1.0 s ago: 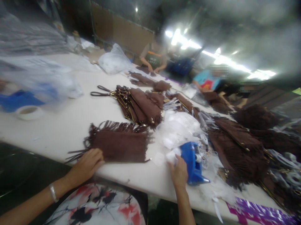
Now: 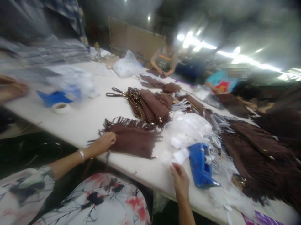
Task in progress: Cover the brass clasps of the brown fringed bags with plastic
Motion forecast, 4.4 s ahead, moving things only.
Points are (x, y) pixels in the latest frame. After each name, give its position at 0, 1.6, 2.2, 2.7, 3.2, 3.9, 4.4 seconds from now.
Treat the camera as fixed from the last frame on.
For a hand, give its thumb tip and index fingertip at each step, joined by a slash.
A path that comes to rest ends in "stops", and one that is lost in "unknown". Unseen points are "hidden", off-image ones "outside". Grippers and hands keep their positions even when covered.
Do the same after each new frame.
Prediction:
small clear plastic sleeve: (169, 162) (139, 156) (136, 151) (127, 148) (113, 163) (94, 172) (86, 176)
left hand: (115, 142)/(115, 143) (139, 159)/(135, 163) (135, 156)/(133, 160) (125, 153)/(123, 157) (112, 163)/(111, 163) (89, 176)/(88, 179) (81, 178)/(81, 186)
right hand: (173, 166)/(172, 164) (185, 152)/(186, 152) (184, 145)/(185, 147) (179, 145)/(183, 143) (118, 157)/(121, 156) (100, 164)/(102, 168) (94, 167)/(99, 165)

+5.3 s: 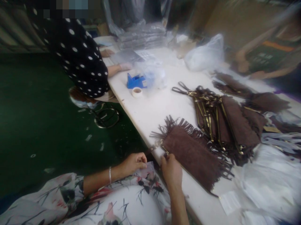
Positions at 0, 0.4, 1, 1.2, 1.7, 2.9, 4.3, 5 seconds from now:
brown fringed bag with brass clasp: (193, 156) (192, 155) (192, 155) (192, 155) (192, 155) (192, 156) (192, 157) (185, 158)
small clear plastic sleeve: (148, 169) (150, 167) (151, 168) (151, 168) (154, 167) (156, 164) (159, 165) (154, 170)
left hand: (147, 167)/(146, 165) (149, 164)/(147, 164) (149, 165)/(148, 165) (149, 165)/(149, 165) (155, 161)/(152, 163) (158, 155)/(155, 159) (164, 156)/(159, 158) (158, 160)/(154, 162)
right hand: (163, 157)/(166, 160) (163, 155)/(165, 161) (164, 156)/(164, 160) (164, 156)/(164, 160) (165, 158)/(163, 161) (169, 161)/(167, 155) (166, 162)/(163, 166) (163, 164)/(161, 169)

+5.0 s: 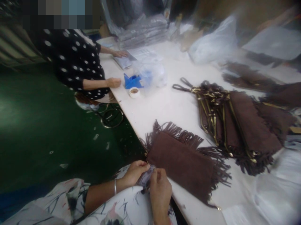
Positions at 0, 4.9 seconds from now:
left hand: (151, 165)/(148, 167) (154, 166)/(153, 169)

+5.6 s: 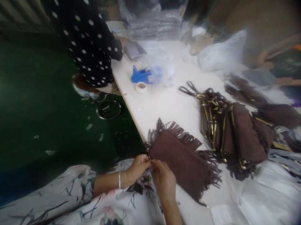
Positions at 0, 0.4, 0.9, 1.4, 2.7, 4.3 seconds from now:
small clear plastic sleeve: (149, 170) (148, 170) (148, 173) (146, 176) stops
left hand: (154, 163)/(151, 163) (153, 165)/(152, 164) (153, 163)/(150, 164) (154, 163)/(150, 166) (149, 165)/(148, 169) (153, 170)/(154, 173)
right hand: (158, 168)/(152, 162) (159, 167)/(153, 164) (157, 165)/(158, 164) (155, 168)/(152, 170) (149, 173)/(150, 169) unknown

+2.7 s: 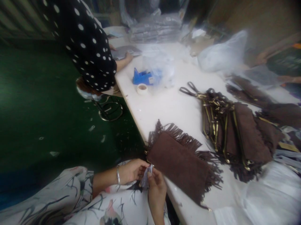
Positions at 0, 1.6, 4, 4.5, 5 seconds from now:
brown fringed bag with brass clasp: (180, 165) (176, 161) (193, 150) (198, 156) (193, 150)
small clear plastic sleeve: (147, 176) (146, 177) (170, 160) stops
long clear plastic strip: (225, 216) (225, 216) (223, 223) outside outside
left hand: (150, 166)/(149, 169) (154, 170)/(155, 173) (155, 154)/(153, 153) (157, 160)/(158, 160) (201, 222)/(202, 224)

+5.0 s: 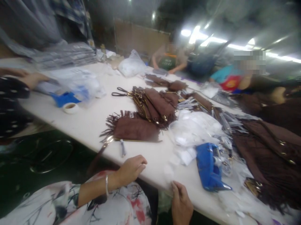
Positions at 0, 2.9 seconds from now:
long clear plastic strip: (169, 174) (96, 157)
left hand: (144, 166)/(147, 166) (75, 172)/(74, 174)

